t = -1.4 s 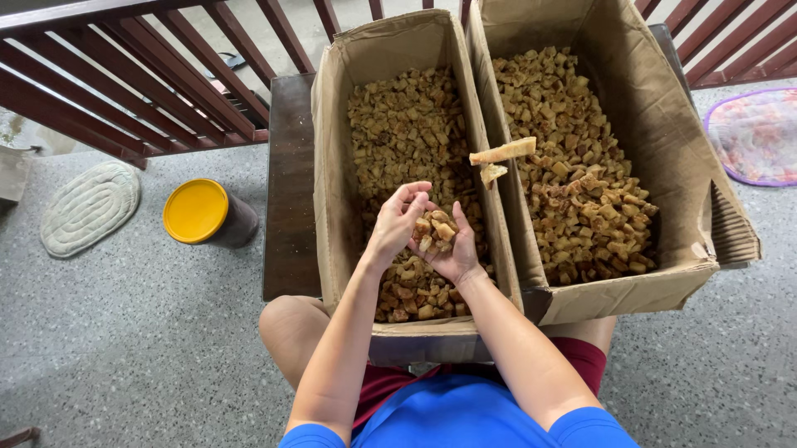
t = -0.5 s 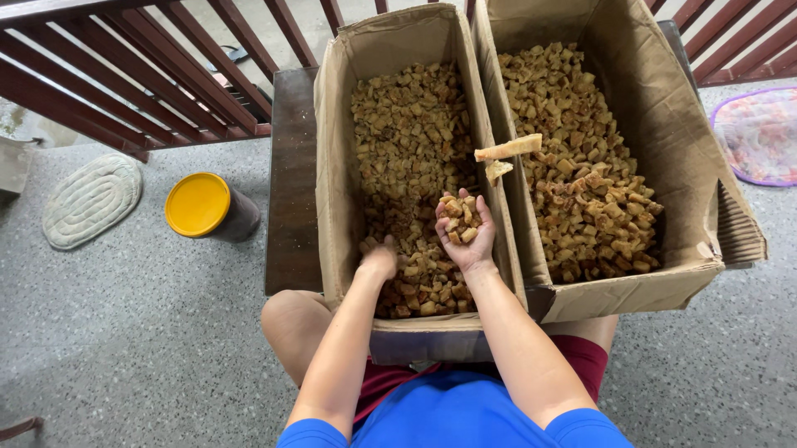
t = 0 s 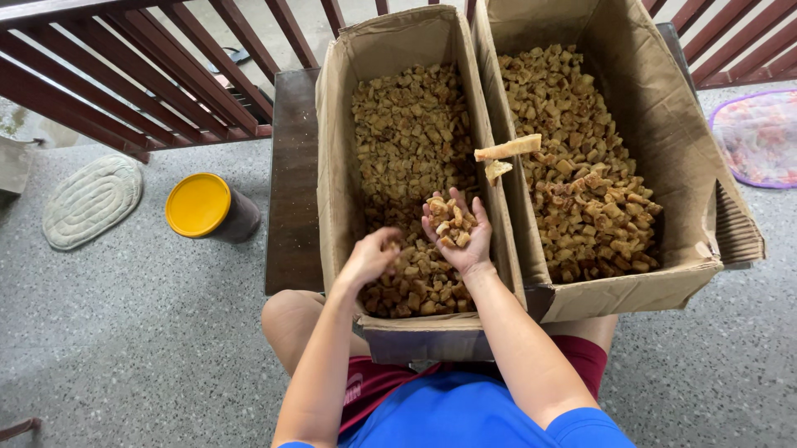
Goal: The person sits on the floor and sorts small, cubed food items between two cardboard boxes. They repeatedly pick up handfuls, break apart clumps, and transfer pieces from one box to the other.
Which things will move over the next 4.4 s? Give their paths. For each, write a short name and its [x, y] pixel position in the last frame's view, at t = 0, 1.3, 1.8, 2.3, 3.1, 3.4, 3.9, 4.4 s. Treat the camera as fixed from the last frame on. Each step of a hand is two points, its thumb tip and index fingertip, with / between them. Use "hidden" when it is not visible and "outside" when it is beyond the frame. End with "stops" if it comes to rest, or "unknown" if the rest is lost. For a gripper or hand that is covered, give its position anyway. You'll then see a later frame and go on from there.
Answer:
handful of fried food cubes: [451, 220] [458, 218] [461, 219] [449, 220] [433, 227] [434, 228] [441, 224] [443, 224]
left hand: [398, 248]/[399, 233] [401, 204]/[400, 188] [409, 286]/[405, 265] [400, 233]/[409, 209] [419, 194]/[422, 210] [420, 197]/[425, 215] [428, 198]/[433, 199] [418, 190]/[431, 179]
right hand: [477, 197]/[455, 190] [478, 195]/[463, 190] [482, 198]/[467, 193] [473, 198]/[455, 190] [451, 200]/[427, 202] [444, 205]/[425, 206] [456, 203]/[441, 197] [456, 203]/[442, 200]

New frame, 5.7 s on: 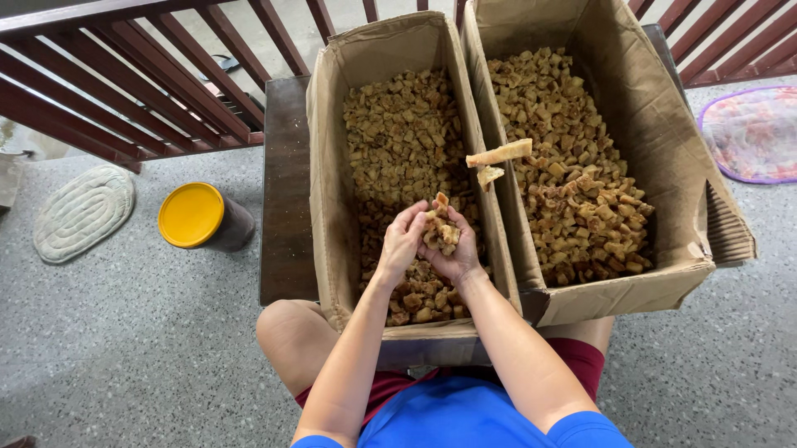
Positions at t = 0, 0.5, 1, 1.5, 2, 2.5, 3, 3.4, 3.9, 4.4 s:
handful of fried food cubes: [440, 228] [449, 224] [579, 184] [575, 93] hidden hidden hidden hidden hidden hidden
handful of fried food cubes: hidden hidden hidden hidden hidden hidden hidden [423, 231] [442, 228] hidden
left hand: [421, 213]/[425, 202] [458, 223]/[443, 207] [577, 160]/[580, 153] [571, 33]/[566, 35] [401, 200]/[385, 185] [444, 295]/[417, 255] [441, 290]/[417, 251] [389, 220]/[400, 216] [404, 202]/[407, 199] [385, 197]/[395, 200]
right hand: [452, 208]/[434, 203] [462, 210]/[437, 215] [596, 158]/[570, 158] [620, 65]/[580, 69] [601, 81]/[606, 73] [424, 258]/[425, 242] [442, 264]/[444, 255] [447, 202]/[423, 207] [473, 203]/[436, 200] [411, 227]/[412, 241]

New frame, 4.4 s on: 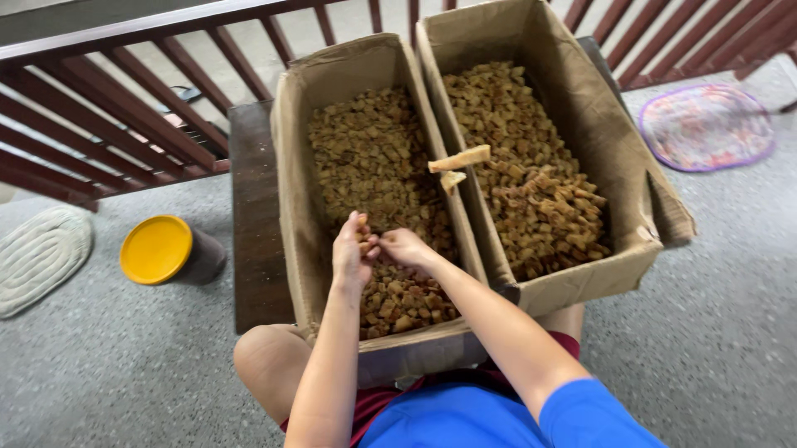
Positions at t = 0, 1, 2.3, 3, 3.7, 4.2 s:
left hand: [352, 214]/[362, 216] [343, 240]/[349, 239] [426, 304]/[411, 274] [367, 250]/[363, 237] [372, 226]/[375, 221] [378, 233]/[384, 227]
right hand: [381, 241]/[383, 254] [268, 108]/[262, 105] [426, 212]/[411, 204] [416, 222]/[392, 216] [428, 210]/[392, 215] [428, 212]/[398, 215]

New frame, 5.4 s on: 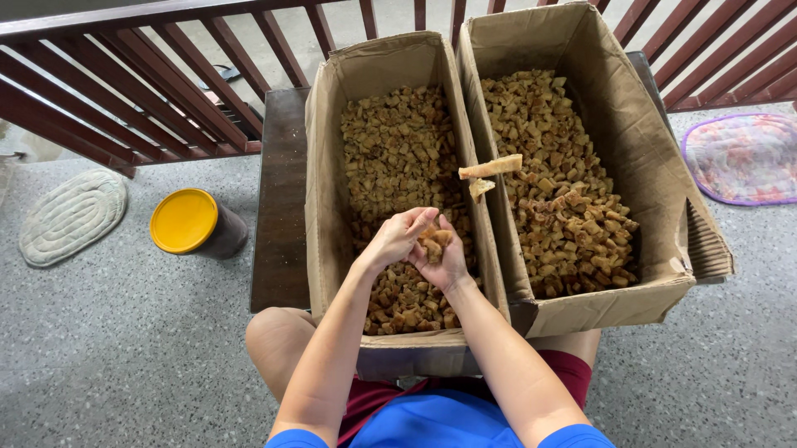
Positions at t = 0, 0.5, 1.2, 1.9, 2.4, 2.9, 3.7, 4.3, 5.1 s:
handful of fried food cubes: [433, 243] [435, 239] [437, 232] [441, 233] [443, 239] [439, 237] [553, 225] hidden hidden
left hand: [432, 210]/[436, 216] [431, 203]/[444, 200] [403, 282]/[377, 247] [395, 272]/[396, 252] [423, 240]/[447, 220] [407, 224]/[424, 206] [537, 203]/[542, 192] [405, 206]/[409, 198] [396, 241]/[397, 238]
right hand: [444, 217]/[419, 218] [446, 220]/[425, 216] [460, 210]/[437, 209] [459, 216]/[443, 206] [457, 218]/[438, 209] [458, 218]/[439, 208] [569, 208]/[556, 194] [573, 216]/[566, 211] [440, 222]/[433, 223]

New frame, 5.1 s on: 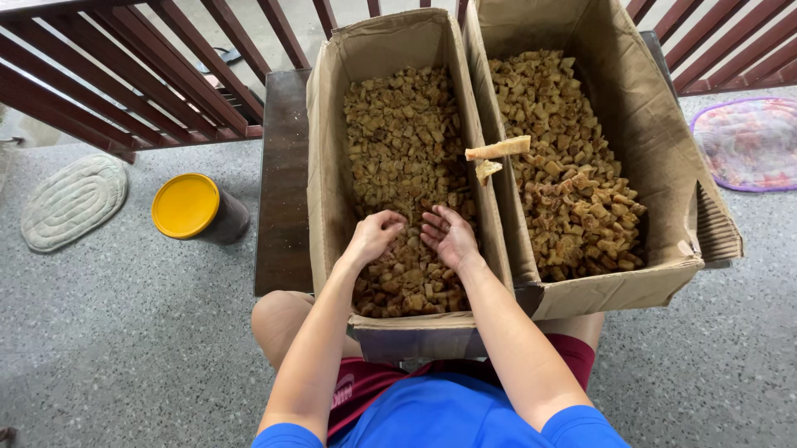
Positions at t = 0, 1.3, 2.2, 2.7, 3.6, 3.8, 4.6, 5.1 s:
handful of fried food cubes: hidden [431, 229] [435, 226] [444, 214] [439, 215] [432, 222] [438, 225] [438, 226]
left hand: [399, 226]/[400, 223] [406, 252]/[409, 239] [415, 216]/[435, 195] [451, 291]/[451, 275] [385, 228]/[382, 218] [420, 215]/[426, 199] [422, 212]/[435, 183] [414, 208]/[419, 196]
right hand: [444, 208]/[436, 209] [451, 197]/[430, 199] [455, 197]/[427, 199] [468, 194]/[446, 188] [464, 195]/[439, 189] [459, 199]/[426, 193] stops

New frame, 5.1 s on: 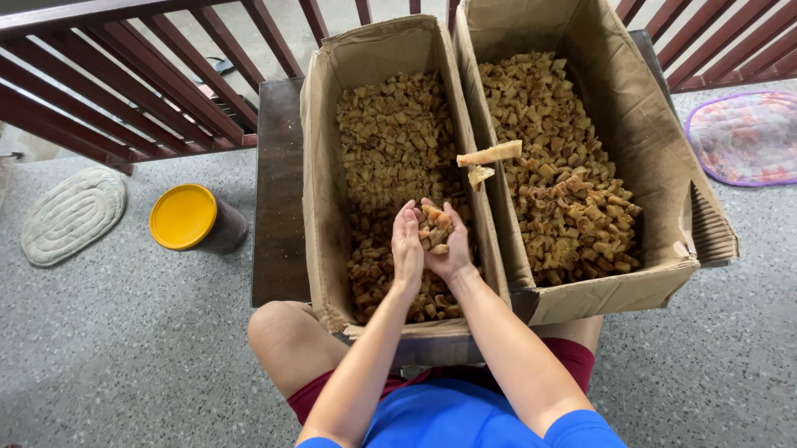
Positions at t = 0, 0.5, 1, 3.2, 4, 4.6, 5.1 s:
handful of fried food cubes: [433, 229] [557, 187] hidden hidden hidden hidden hidden
left hand: [408, 212]/[414, 200] [537, 161]/[547, 155] [480, 147]/[471, 127] outside [420, 299]/[398, 249] [409, 280]/[407, 254] [424, 191]/[431, 189]
right hand: [448, 204]/[423, 200] [585, 176]/[562, 169] [599, 128]/[600, 125] unknown

